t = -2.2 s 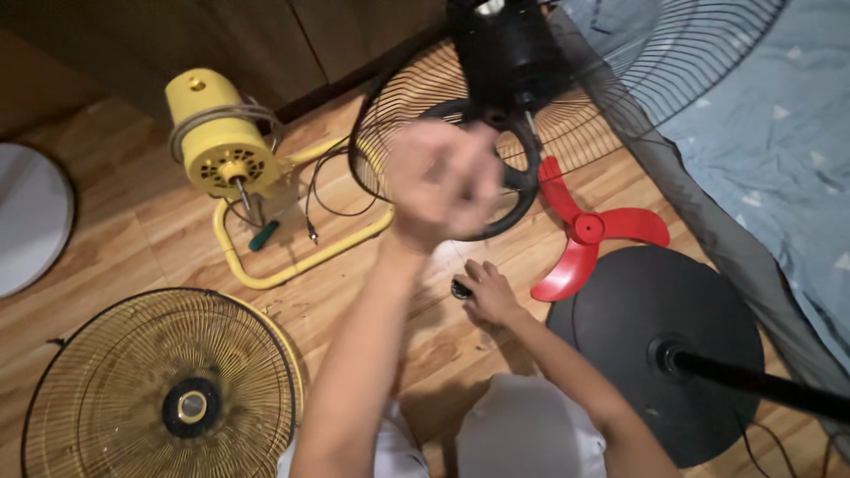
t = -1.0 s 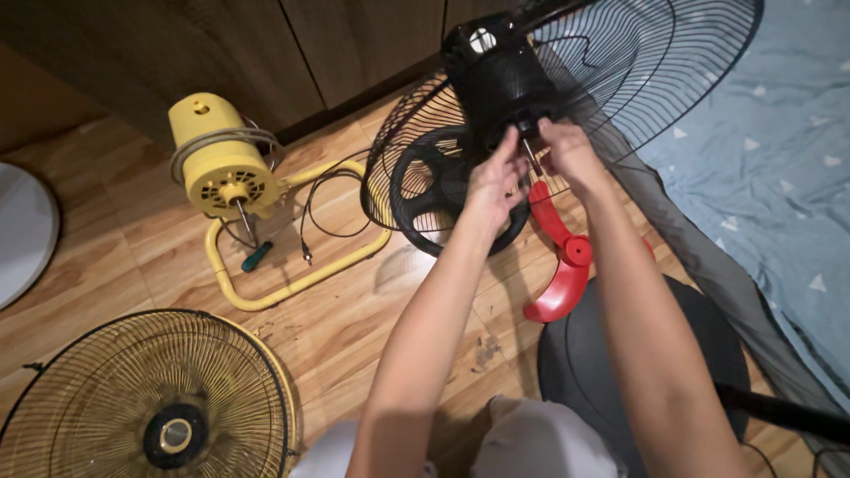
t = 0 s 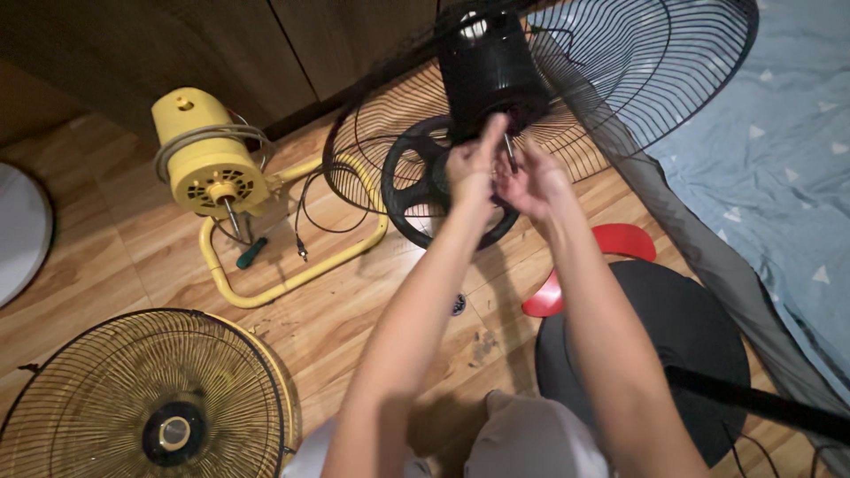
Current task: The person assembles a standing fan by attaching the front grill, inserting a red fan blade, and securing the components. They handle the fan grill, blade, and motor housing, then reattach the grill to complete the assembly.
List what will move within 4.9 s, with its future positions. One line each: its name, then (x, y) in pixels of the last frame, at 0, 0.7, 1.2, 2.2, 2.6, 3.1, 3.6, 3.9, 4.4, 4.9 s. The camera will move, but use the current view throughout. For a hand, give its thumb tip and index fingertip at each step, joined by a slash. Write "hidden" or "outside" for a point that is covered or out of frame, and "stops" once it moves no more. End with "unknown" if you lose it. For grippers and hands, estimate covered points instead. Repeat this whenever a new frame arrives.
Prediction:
red three-blade fan propeller: (584, 252) (573, 241) (577, 244) (574, 241) (572, 240) (609, 232) (651, 280) (634, 273) (604, 267) (579, 256)
left hand: (491, 123)/(483, 146) (500, 142)/(500, 143) (478, 159)/(488, 172) (479, 144)/(481, 147) (458, 170)/(471, 177) (466, 193)/(462, 190) (476, 198)/(476, 212) (536, 254)/(528, 253) (579, 245)/(580, 216) (572, 240)/(560, 203)
right hand: (533, 138)/(511, 155) (535, 291)/(559, 283) (545, 297)/(572, 288) (544, 298)/(584, 286) (541, 291)/(583, 275) (595, 288)/(601, 273) (630, 340)/(642, 333) (619, 333)/(630, 322) (585, 316)/(585, 292) (580, 307)/(559, 295)

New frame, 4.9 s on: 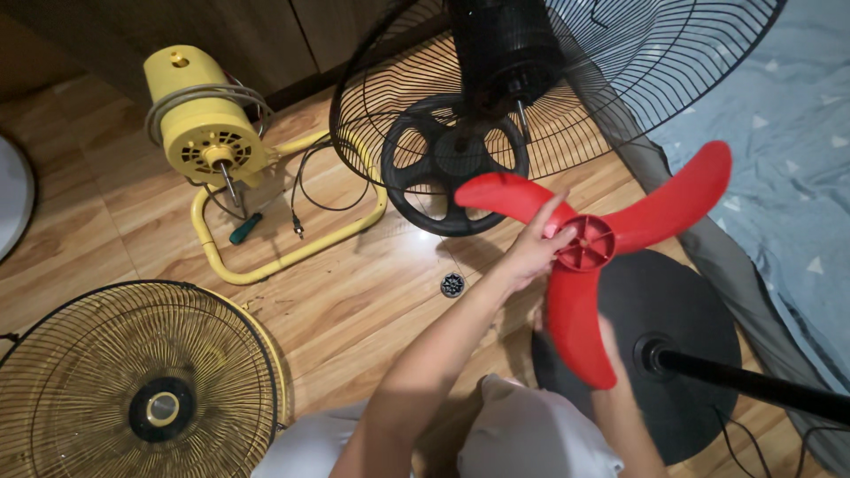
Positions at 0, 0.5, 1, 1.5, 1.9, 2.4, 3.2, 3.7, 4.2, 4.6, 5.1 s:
red three-blade fan propeller: (584, 243) (592, 235) (593, 236) (598, 243) (613, 255) (610, 248) (602, 256) (593, 252) (585, 244) (569, 218) (552, 196)
left hand: (575, 230)/(564, 192) (575, 223)/(573, 197) (557, 206)/(558, 197) (582, 215)/(582, 207) (543, 180)/(538, 178) (587, 226)/(586, 224) (502, 135)/(503, 142) (527, 121)/(519, 130) (517, 120)/(512, 146) (484, 144)/(493, 158) (483, 150)/(494, 146)
right hand: (579, 298)/(558, 286) (596, 262)/(605, 229) (611, 246)/(623, 218) (598, 225)/(622, 193) (598, 219)/(624, 187) (594, 231)/(623, 199) (584, 233)/(617, 199) (575, 279)/(636, 240) (550, 264)/(622, 239) (535, 241)/(614, 218) (521, 219)/(596, 188)

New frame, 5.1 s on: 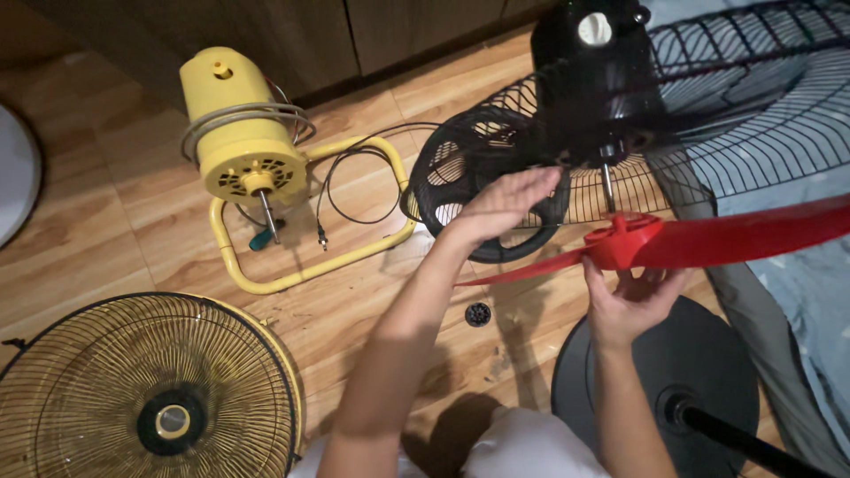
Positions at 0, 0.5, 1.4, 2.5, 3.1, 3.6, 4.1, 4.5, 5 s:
red three-blade fan propeller: (626, 242) (607, 232) (587, 211) (623, 161) (628, 143) (630, 160) (612, 256) (660, 273) (634, 228)
small black blade cap: (478, 315) (478, 315) (478, 315) (478, 315) (478, 315) (478, 315) (478, 315) (491, 316) (508, 317)
black fan with rear grill: (598, 90) (597, 86) (547, 72) (571, 68) (583, 69) (594, 59) (603, 122) (613, 115) (613, 115)
left hand: (553, 183)/(559, 174) (569, 187)/(561, 167) (534, 142)/(506, 98) (584, 199)/(580, 134) (586, 223)/(582, 150) (533, 189)/(552, 122) (441, 197)/(487, 126) (517, 230)/(530, 188) (603, 253)/(653, 236)
right hand: (585, 260)/(681, 243) (586, 257)/(681, 249) (589, 241)/(661, 223) (623, 192)/(689, 157) (637, 188)/(703, 136) (619, 193)/(692, 152) (569, 245)/(653, 221) (482, 323)/(482, 301) (498, 321)/(507, 304)

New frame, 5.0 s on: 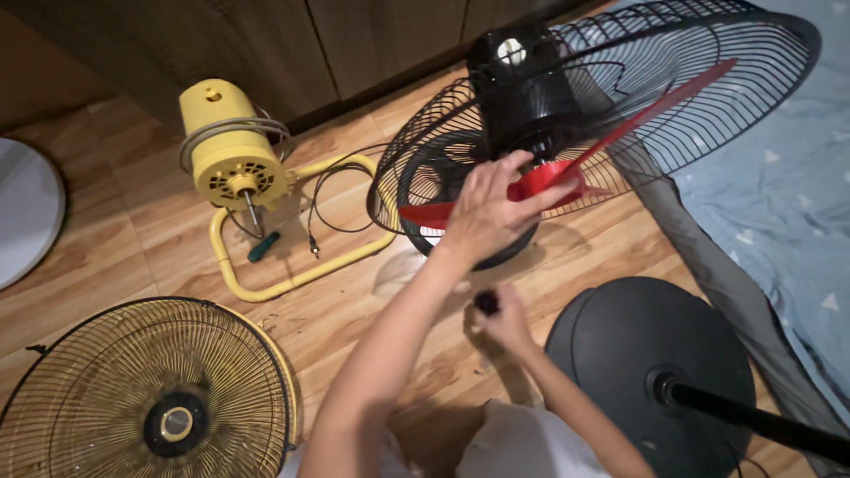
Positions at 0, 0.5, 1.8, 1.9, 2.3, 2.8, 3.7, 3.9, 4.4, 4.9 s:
small black blade cap: (487, 303) (560, 227) (573, 196) (569, 196) (576, 192) (574, 191) (568, 195) (572, 193) (575, 192) (564, 195)
left hand: (539, 213)/(569, 188) (520, 210)/(567, 183) (519, 204)/(571, 180) stops
right hand: (479, 308)/(486, 291) (547, 240)/(584, 218) (547, 206)/(559, 198) (547, 207)/(561, 203) (564, 203)/(588, 202) (562, 220)/(554, 217) (550, 208)/(577, 188) (556, 219)/(547, 214) (574, 199)/(583, 193) (547, 217)/(543, 212)

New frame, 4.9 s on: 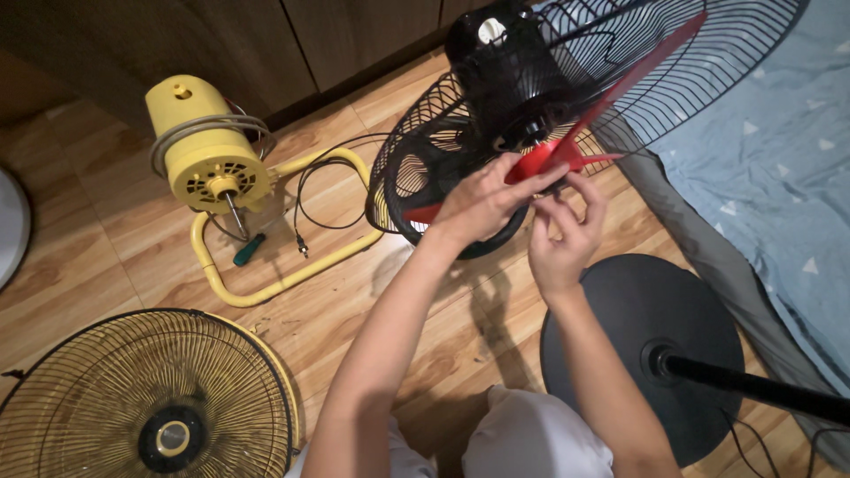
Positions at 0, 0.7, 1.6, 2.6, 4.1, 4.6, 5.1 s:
red three-blade fan propeller: (547, 161) (540, 166) (549, 162) (564, 167) (597, 131) (598, 137) (581, 135)
small black blade cap: (558, 183) (552, 185) (559, 177) (558, 185) (565, 162) (557, 162) (561, 154)
left hand: (517, 193)/(563, 167) (513, 201)/(551, 170) (517, 196)/(550, 162) (513, 195)/(548, 161) (510, 172)/(555, 136) (518, 169)/(516, 136) (533, 147)/(530, 137)
right hand: (541, 206)/(537, 201) (531, 194)/(566, 181) (547, 182)/(574, 175) (533, 192)/(564, 178) (531, 177)/(559, 151) (556, 164)/(550, 168) (551, 152)/(551, 154)

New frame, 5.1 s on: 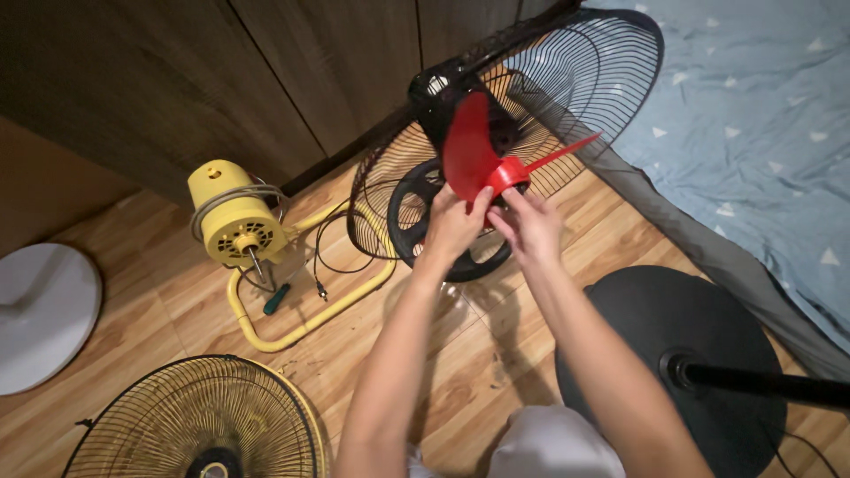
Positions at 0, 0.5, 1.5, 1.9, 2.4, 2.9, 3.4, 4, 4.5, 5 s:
red three-blade fan propeller: (505, 177) (503, 177) (476, 190) stops
small black blade cap: (513, 191) (513, 191) (488, 206) stops
black wire front fan grill: (195, 441) (195, 441) (195, 441) (195, 441) outside outside outside (273, 352) (511, 208) (514, 186)
left hand: (487, 188)/(485, 180) (483, 188)/(483, 181) (454, 259)/(451, 233) (315, 361)/(290, 344) (263, 415)/(257, 411) outside outside (110, 258)/(149, 251) (368, 148)/(382, 149) (380, 132)/(384, 132)
right hand: (513, 189)/(516, 191) (509, 192)/(522, 188) (501, 211)/(531, 199) (365, 314)/(362, 304) (350, 325)/(344, 313) (326, 336)/(328, 309) (400, 255)/(382, 240) (554, 194)/(537, 193) (700, 139)/(687, 147) (677, 125)/(672, 125)

